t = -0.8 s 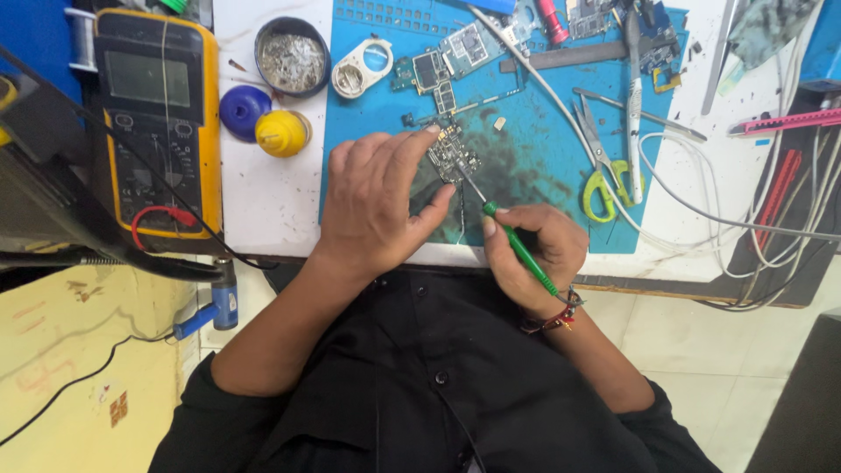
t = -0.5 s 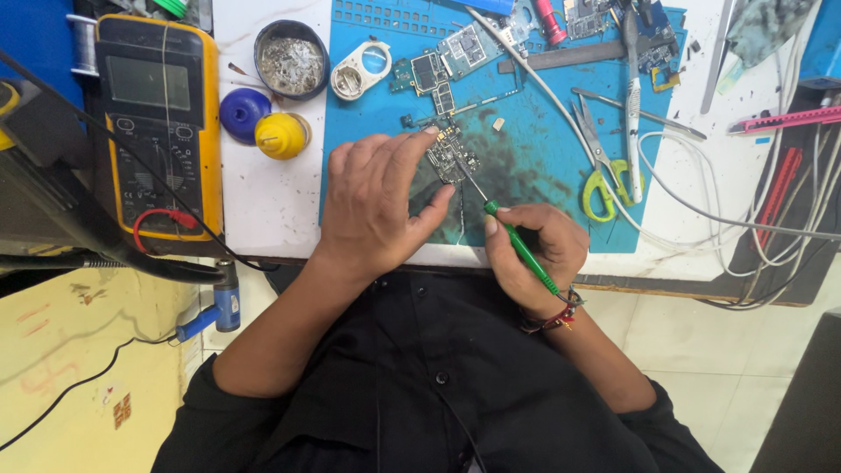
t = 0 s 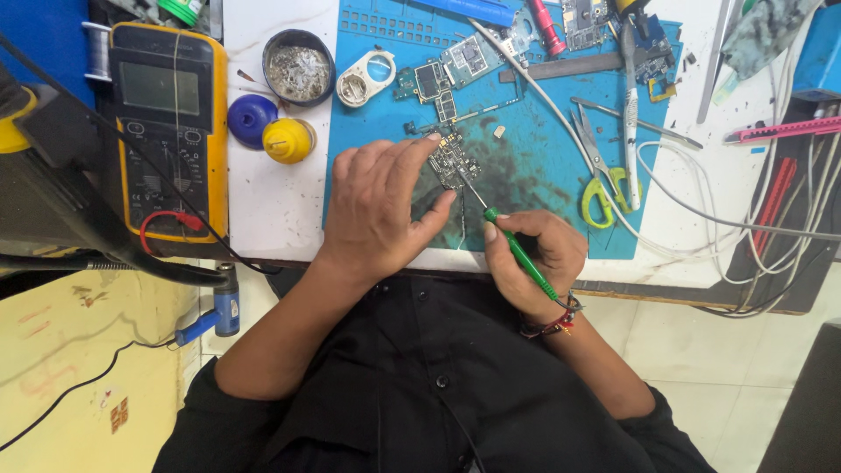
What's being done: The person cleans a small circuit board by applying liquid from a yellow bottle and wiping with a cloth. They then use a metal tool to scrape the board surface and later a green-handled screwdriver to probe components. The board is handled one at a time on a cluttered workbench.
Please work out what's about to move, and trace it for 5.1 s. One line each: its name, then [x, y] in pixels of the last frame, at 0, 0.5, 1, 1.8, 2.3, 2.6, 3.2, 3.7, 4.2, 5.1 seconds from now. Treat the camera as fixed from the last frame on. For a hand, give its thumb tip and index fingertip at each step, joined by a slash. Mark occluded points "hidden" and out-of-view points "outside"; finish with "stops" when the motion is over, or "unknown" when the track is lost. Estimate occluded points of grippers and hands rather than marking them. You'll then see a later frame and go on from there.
green-handled screwdriver: [507, 236] [508, 238] [510, 235] [510, 236] [507, 238] [508, 234] [506, 236] [504, 233] [539, 231] [525, 231]
right hand: [494, 223]/[504, 220] [495, 224]/[505, 221] [495, 224]/[506, 221] [494, 224]/[505, 222] [493, 224]/[505, 220] [493, 224]/[504, 220] [492, 223]/[502, 219] [483, 214]/[496, 209] [532, 213]/[538, 201] [508, 212]/[519, 205]

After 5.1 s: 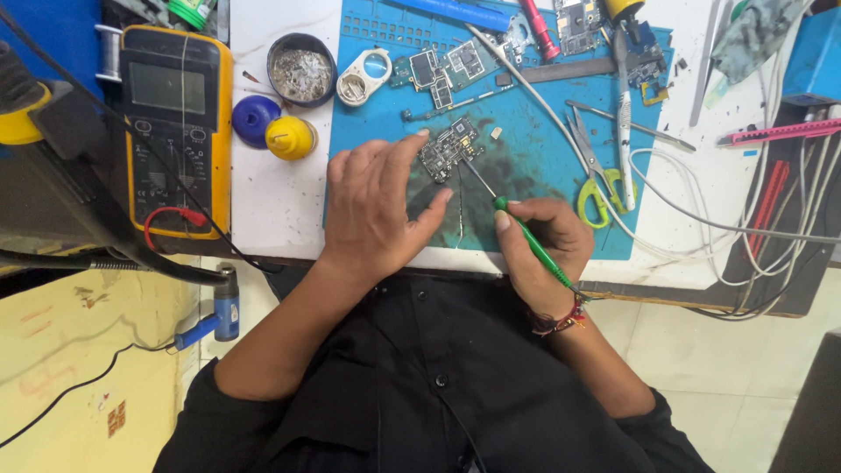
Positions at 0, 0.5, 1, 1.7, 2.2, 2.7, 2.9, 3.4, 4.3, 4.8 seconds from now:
right hand: [501, 206]/[511, 198] [480, 202]/[492, 197] [480, 203]/[492, 198] unknown

